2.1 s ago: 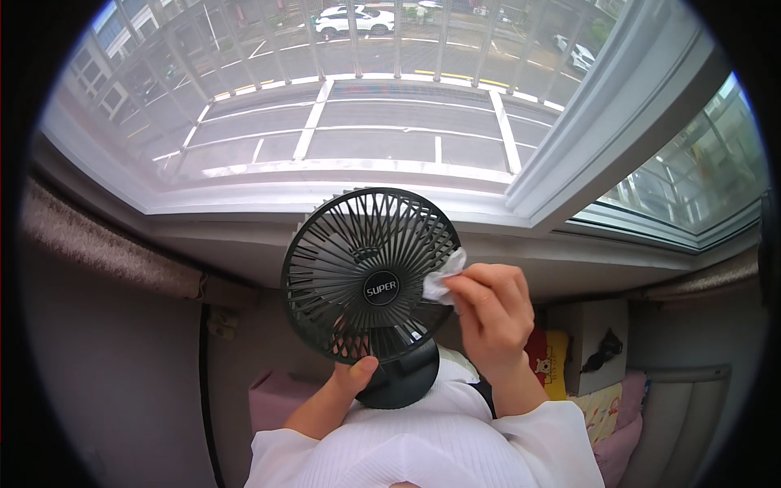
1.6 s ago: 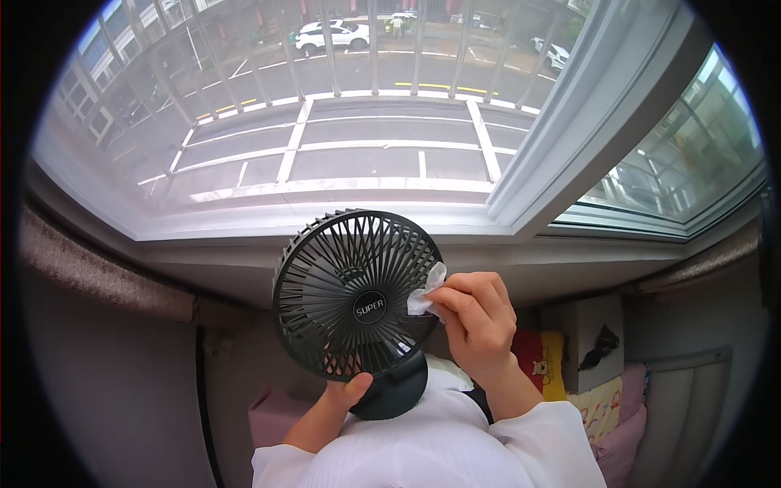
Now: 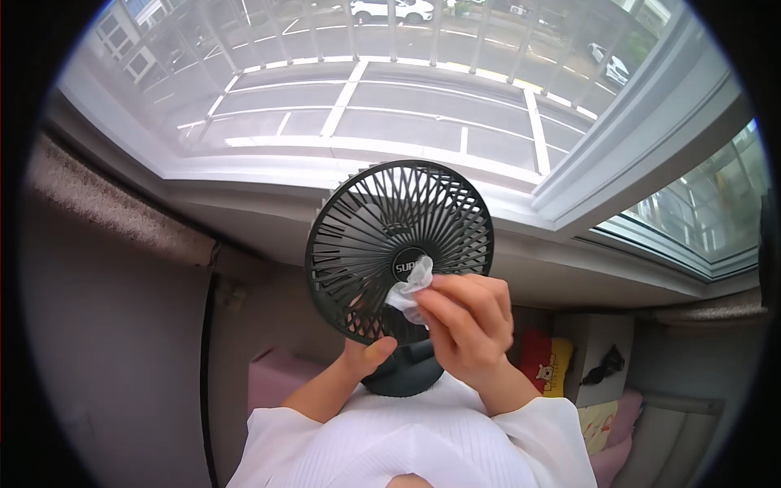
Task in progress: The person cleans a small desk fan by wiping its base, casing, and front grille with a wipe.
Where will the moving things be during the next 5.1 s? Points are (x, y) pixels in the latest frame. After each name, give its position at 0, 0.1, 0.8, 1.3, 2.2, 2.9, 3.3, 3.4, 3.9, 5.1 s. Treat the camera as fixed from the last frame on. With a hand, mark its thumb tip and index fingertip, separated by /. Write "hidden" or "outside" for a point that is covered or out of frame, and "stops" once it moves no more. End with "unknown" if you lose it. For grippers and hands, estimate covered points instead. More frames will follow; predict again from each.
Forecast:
small dark green desk fan: (400, 268) (399, 270) (414, 270) (415, 268) (396, 261) (411, 267) stops
crumpled white wipe: (410, 290) (411, 294) (433, 294) (435, 293) (430, 306) (424, 273) (470, 315) (442, 282) (412, 269) (394, 325)
left hand: (383, 338)/(380, 277) (387, 340)/(385, 282) (403, 337)/(401, 281) (403, 330)/(400, 277) (386, 328)/(386, 272) (398, 340)/(396, 277) (390, 339)/(388, 269) (394, 340)/(397, 273) (392, 336)/(401, 276) (402, 344)/(408, 294)
right hand: (436, 308)/(440, 294) (418, 310)/(421, 293) (437, 306)/(441, 294) (442, 303)/(443, 295) (441, 311)/(439, 302) (435, 299)/(435, 284) (463, 327)/(468, 317) (445, 304)/(448, 286) (427, 303)/(419, 279) (418, 324)/(415, 316)

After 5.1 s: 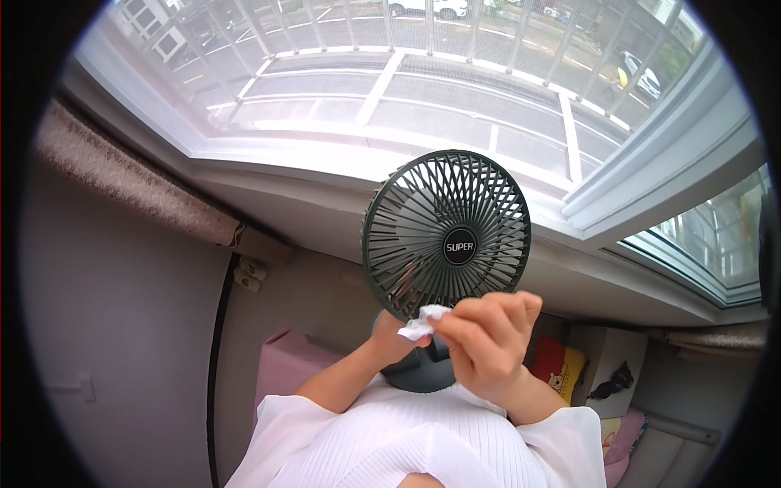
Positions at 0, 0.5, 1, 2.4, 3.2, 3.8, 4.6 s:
small dark green desk fan: (443, 259) (445, 260) (446, 273) (451, 269) (452, 270) (466, 266) (449, 271)
crumpled white wipe: (423, 322) (431, 314) (456, 277) (432, 287) (456, 284) (417, 291) (453, 267)
left hand: (427, 340)/(435, 290) (427, 343)/(436, 286) (449, 360)/(437, 284) (444, 344)/(441, 284) (451, 348)/(445, 278) (460, 345)/(452, 286) (452, 342)/(441, 273)
right hand: (446, 323)/(445, 314) (454, 316)/(456, 306) (470, 290)/(473, 276) (455, 304)/(449, 289) (476, 290)/(476, 281) (446, 302)/(445, 290) (472, 276)/(476, 271)

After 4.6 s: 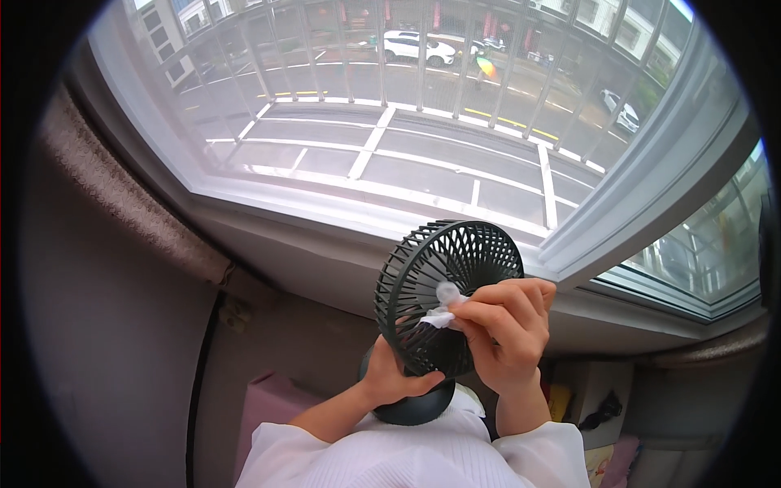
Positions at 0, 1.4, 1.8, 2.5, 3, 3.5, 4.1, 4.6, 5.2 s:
small dark green desk fan: (439, 312) (448, 316) (438, 313) (445, 317) (451, 322) (453, 321) (442, 316) stops
crumpled white wipe: (444, 306) (475, 293) (440, 303) (447, 271) (439, 280) (431, 285) (451, 290) (460, 295) (467, 281)
left hand: (442, 375)/(431, 315) (443, 382)/(434, 318) (442, 377)/(430, 314) (448, 385)/(436, 320) (451, 388)/(441, 328) (450, 386)/(442, 328) (447, 381)/(436, 322) (441, 381)/(433, 324) (434, 383)/(431, 327)
right hand: (461, 314)/(464, 309) (479, 302)/(489, 294) (455, 311)/(458, 296) (471, 286)/(470, 265) (451, 315)/(447, 286) (450, 321)/(444, 293) (460, 320)/(458, 294) (472, 318)/(467, 300) (474, 307)/(473, 290)

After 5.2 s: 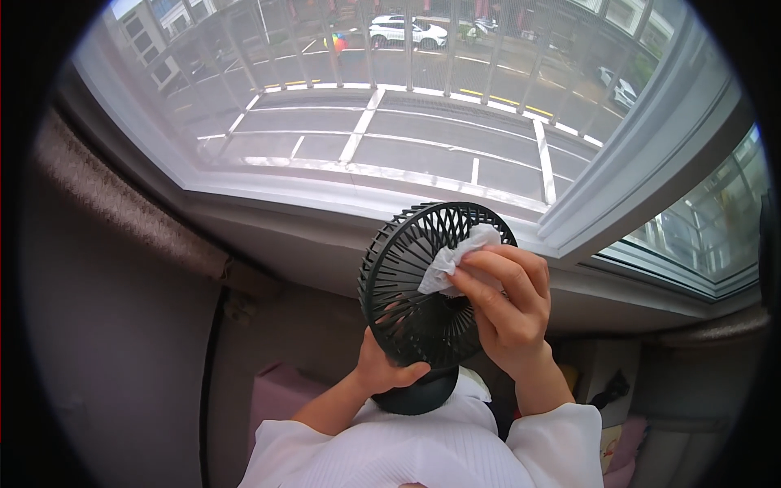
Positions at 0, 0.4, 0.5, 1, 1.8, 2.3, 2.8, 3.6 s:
small dark green desk fan: (430, 300) (441, 307) (437, 305) (440, 301) (441, 300) (435, 302) (437, 304) (451, 305)
crumpled white wipe: (454, 260) (456, 253) (461, 268) (463, 255) (466, 247) (455, 256) (458, 262) (519, 231)
left hand: (428, 368)/(424, 310) (438, 373)/(436, 314) (436, 370)/(432, 313) (437, 362)/(429, 304) (436, 363)/(428, 305) (432, 366)/(424, 307) (434, 369)/(425, 307) (447, 375)/(439, 316)
right hand: (463, 288)/(460, 270) (468, 283)/(465, 261) (469, 291)/(467, 272) (471, 289)/(465, 268) (474, 278)/(470, 259) (473, 277)/(460, 268) (471, 289)/(462, 275) (517, 246)/(523, 233)

